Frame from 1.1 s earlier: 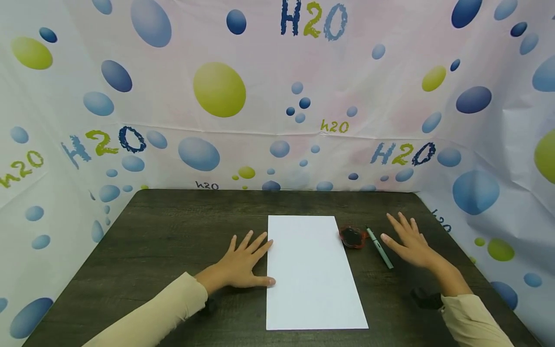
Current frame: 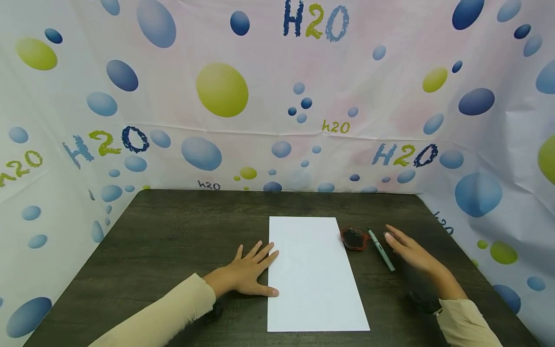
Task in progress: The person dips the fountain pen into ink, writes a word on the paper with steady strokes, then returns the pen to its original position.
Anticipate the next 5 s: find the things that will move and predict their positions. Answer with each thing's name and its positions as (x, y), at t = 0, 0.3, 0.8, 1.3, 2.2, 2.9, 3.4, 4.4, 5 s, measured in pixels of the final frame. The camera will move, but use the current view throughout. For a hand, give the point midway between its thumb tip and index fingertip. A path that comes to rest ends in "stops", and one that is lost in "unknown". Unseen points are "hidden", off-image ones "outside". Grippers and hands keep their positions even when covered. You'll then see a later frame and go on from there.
pale green fountain pen: (382, 251) (382, 251) (382, 251) (381, 250) (380, 250) (381, 242) (381, 242) (383, 232) (389, 225)
right hand: (387, 231) (388, 235) (382, 241) (377, 243) (376, 244) (378, 236) (378, 232) (382, 227) (383, 228)

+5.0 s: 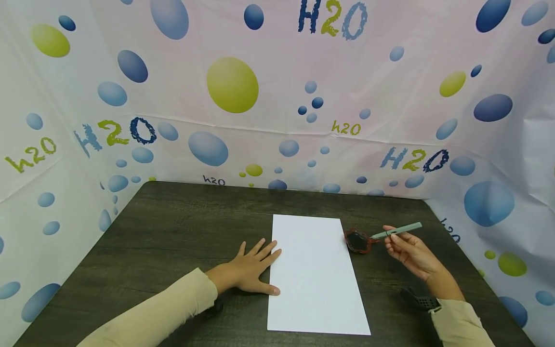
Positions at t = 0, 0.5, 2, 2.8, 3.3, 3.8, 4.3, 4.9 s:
pale green fountain pen: (396, 230) (394, 235) (386, 232) (380, 230) (379, 231) (379, 231) (381, 231) (386, 230)
right hand: (390, 233) (386, 235) (369, 239) (365, 239) (364, 239) (363, 239) (364, 239) (367, 236)

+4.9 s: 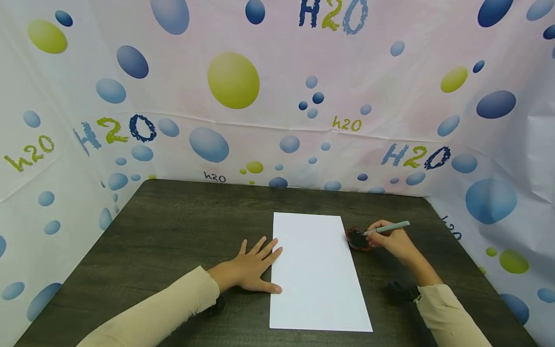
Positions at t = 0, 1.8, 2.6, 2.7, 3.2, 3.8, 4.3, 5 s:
pale green fountain pen: (388, 227) (325, 225) (319, 231) stops
right hand: (369, 233) (306, 238) (303, 243) stops

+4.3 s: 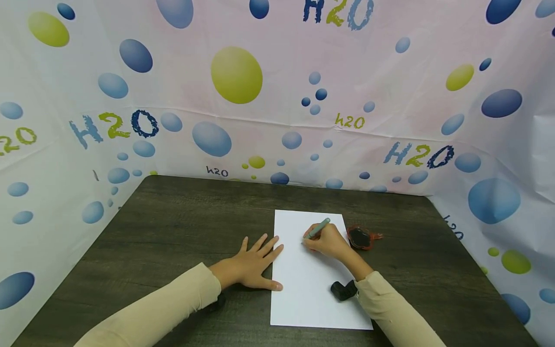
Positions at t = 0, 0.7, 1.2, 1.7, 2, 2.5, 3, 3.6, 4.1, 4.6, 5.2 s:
pale green fountain pen: (317, 229) (321, 230) (328, 231) (338, 231) (345, 232) (348, 232) (337, 228) (329, 224) stops
right hand: (303, 242) (307, 242) (314, 243) (323, 243) (330, 244) (332, 244) (323, 237) (315, 234) stops

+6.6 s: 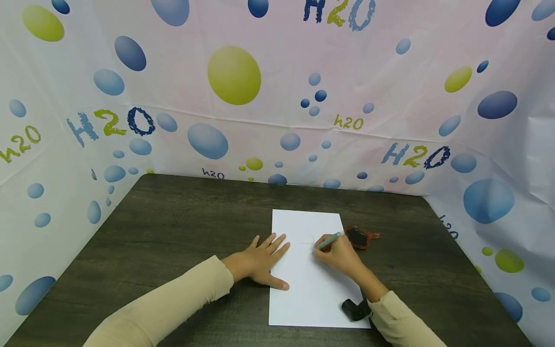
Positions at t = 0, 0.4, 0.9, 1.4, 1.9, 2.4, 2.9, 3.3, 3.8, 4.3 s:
pale green fountain pen: (328, 242) (324, 247) (319, 252) (320, 247) (336, 239) (333, 240) (332, 241) (335, 244) (342, 250) (348, 254)
right hand: (314, 252) (311, 257) (306, 263) (306, 258) (320, 249) (317, 250) (317, 251) (319, 254) (326, 259) (332, 265)

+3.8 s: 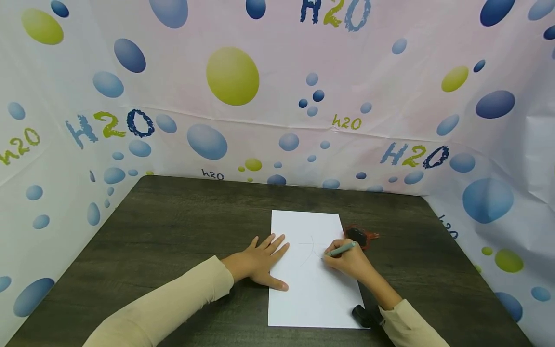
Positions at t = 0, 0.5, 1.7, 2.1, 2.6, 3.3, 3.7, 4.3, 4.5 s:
pale green fountain pen: (341, 250) (347, 254) (351, 258) (368, 249) (376, 239) (403, 231) (405, 235) (402, 241) (394, 241)
right hand: (325, 260) (331, 265) (336, 268) (344, 255) (354, 240) (378, 228) (381, 230) stops

